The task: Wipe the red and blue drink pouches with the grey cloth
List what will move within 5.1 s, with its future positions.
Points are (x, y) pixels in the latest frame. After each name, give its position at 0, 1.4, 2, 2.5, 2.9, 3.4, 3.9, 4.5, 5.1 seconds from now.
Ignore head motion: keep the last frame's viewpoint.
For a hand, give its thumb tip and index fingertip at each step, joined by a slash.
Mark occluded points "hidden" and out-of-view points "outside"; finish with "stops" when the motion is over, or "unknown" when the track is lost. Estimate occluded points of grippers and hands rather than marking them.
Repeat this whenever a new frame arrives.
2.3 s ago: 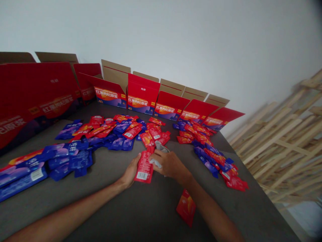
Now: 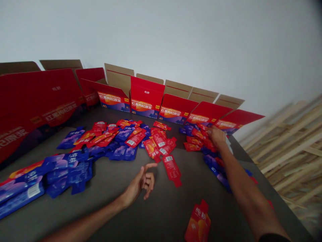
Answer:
grey cloth: (228, 143) (192, 209) (164, 177) (157, 175) (155, 175) (157, 178) (159, 182) (158, 190) (157, 181)
red drink pouch: (172, 169) (162, 189) (148, 181) (144, 180) (146, 184) (145, 177) (146, 185) (144, 178) (143, 178)
left hand: (144, 167)/(157, 165) (161, 200)/(168, 174) (141, 161)/(157, 171) (141, 161)/(158, 164) (144, 162)/(159, 169) (142, 160)/(159, 165) (145, 163)/(157, 171) (140, 159)/(155, 159) (140, 159)/(155, 160)
right hand: (208, 131)/(208, 130) (166, 177)/(166, 180) (163, 167)/(161, 159) (144, 192)/(137, 186) (146, 183)/(141, 179) (143, 195)/(137, 189) (152, 171)/(150, 166) (149, 189)/(145, 186) (151, 182)/(148, 177)

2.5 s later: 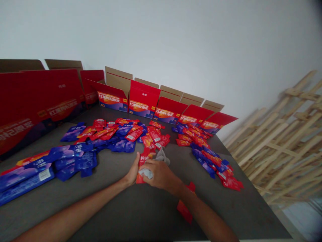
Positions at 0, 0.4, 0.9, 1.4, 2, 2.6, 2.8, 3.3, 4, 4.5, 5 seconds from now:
grey cloth: (155, 163) (153, 163) (155, 165) (156, 168) (155, 174) (155, 168) (154, 172) (158, 168) (157, 168) (156, 170) (162, 174)
left hand: (141, 151)/(154, 155) (143, 153)/(156, 159) (142, 151)/(155, 155) (144, 154)/(154, 160) (140, 151)/(153, 151) (140, 151)/(152, 152) (137, 150)/(149, 150) (144, 154)/(154, 158) (146, 155)/(155, 158) (142, 155)/(148, 156) (146, 153)/(151, 160)
right hand: (144, 176)/(138, 171) (146, 169)/(141, 166) (143, 178)/(138, 174) (150, 160)/(148, 156) (148, 174)/(145, 171) (149, 169)/(147, 165) (150, 178)/(147, 175) (153, 160)/(151, 156) (151, 160)/(148, 156) (148, 165)/(144, 160) (158, 152)/(156, 148)

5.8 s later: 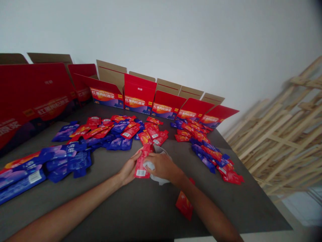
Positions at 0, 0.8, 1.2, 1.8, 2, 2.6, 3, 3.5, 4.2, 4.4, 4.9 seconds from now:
grey cloth: (158, 172) (160, 171) (157, 172) (161, 163) (159, 175) (161, 165) (159, 176) (160, 177) (166, 173) (176, 168) (206, 125)
red drink pouch: (144, 163) (144, 162) (143, 164) (146, 160) (144, 164) (145, 160) (144, 168) (144, 163) (146, 168) (158, 157) (204, 118)
left hand: (144, 153)/(147, 149) (142, 151)/(151, 153) (143, 152)/(151, 152) (144, 151)/(151, 151) (145, 153)/(152, 155) (145, 152)/(152, 154) (146, 155)/(152, 157) (143, 151)/(151, 153) (147, 156)/(152, 157) (145, 153)/(154, 155) (144, 153)/(152, 153)
right hand: (147, 168)/(145, 164) (144, 174)/(141, 170) (146, 163)/(145, 159) (139, 181)/(136, 176) (142, 168)/(140, 164) (140, 177)/(137, 173) (148, 157)/(147, 153) (142, 173)/(140, 168) (154, 154)/(155, 152) (167, 148)/(166, 146) (205, 113)/(207, 112)

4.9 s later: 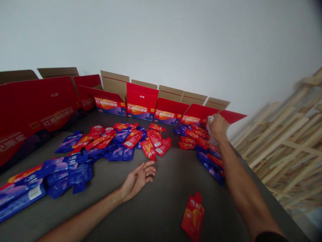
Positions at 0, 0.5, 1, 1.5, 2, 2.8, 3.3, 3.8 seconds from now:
grey cloth: (211, 132) (210, 133) (202, 132) (229, 153) (201, 159) (168, 149) (156, 165) (157, 164)
red drink pouch: (193, 217) (193, 217) (193, 217) (192, 210) (169, 192) (148, 160) (146, 156) (147, 161)
left hand: (146, 164)/(155, 163) (146, 164)/(155, 164) (165, 213)/(175, 212) outside/(199, 237) (170, 205)/(172, 184) (143, 161)/(153, 160) (141, 159)/(148, 161) (144, 161)/(150, 161)
right hand: (209, 119)/(212, 118) (193, 128)/(192, 125) (204, 121)/(203, 118) (257, 131)/(244, 132) (203, 139)/(199, 136) (170, 140)/(168, 136) (142, 171)/(140, 167) (150, 155)/(148, 151)

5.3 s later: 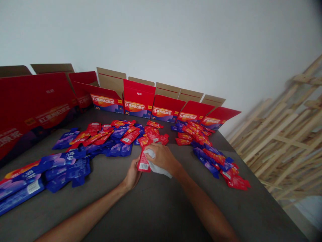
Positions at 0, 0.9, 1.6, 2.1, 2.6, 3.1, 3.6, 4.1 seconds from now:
grey cloth: (156, 163) (158, 167) (158, 166) (158, 168) (160, 160) (164, 154) (159, 164) (159, 162)
left hand: (141, 157)/(148, 156) (140, 156)/(147, 154) (139, 155)/(146, 154) (139, 154)/(146, 153) (139, 155)/(147, 153) (149, 158)/(148, 150) (145, 155)/(146, 147) (147, 156)/(149, 147)
right hand: (147, 155)/(145, 152) (145, 161)/(143, 157) (146, 157)/(144, 154) (145, 163)/(142, 160) (151, 149)/(150, 146) (159, 141)/(158, 138) (149, 159)/(147, 156) (150, 151)/(150, 148)

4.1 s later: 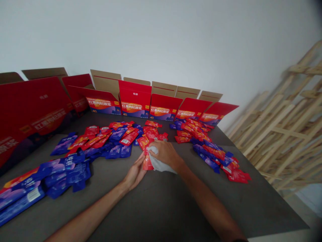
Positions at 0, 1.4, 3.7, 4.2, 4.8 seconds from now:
grey cloth: (159, 161) (161, 160) (174, 166) (168, 165) (158, 180)
red drink pouch: (148, 157) (148, 156) (186, 143) stops
red drink pouch: (163, 137) (163, 137) (163, 137) (159, 143) (153, 154)
left hand: (147, 156)/(149, 147) (146, 155)/(146, 148) (151, 162)/(154, 157) (150, 160)/(153, 155) (144, 156)/(153, 154)
right hand: (150, 150)/(150, 148) (153, 149)/(153, 146) (163, 145)/(166, 149) (161, 143)/(162, 146) (144, 159)/(142, 160)

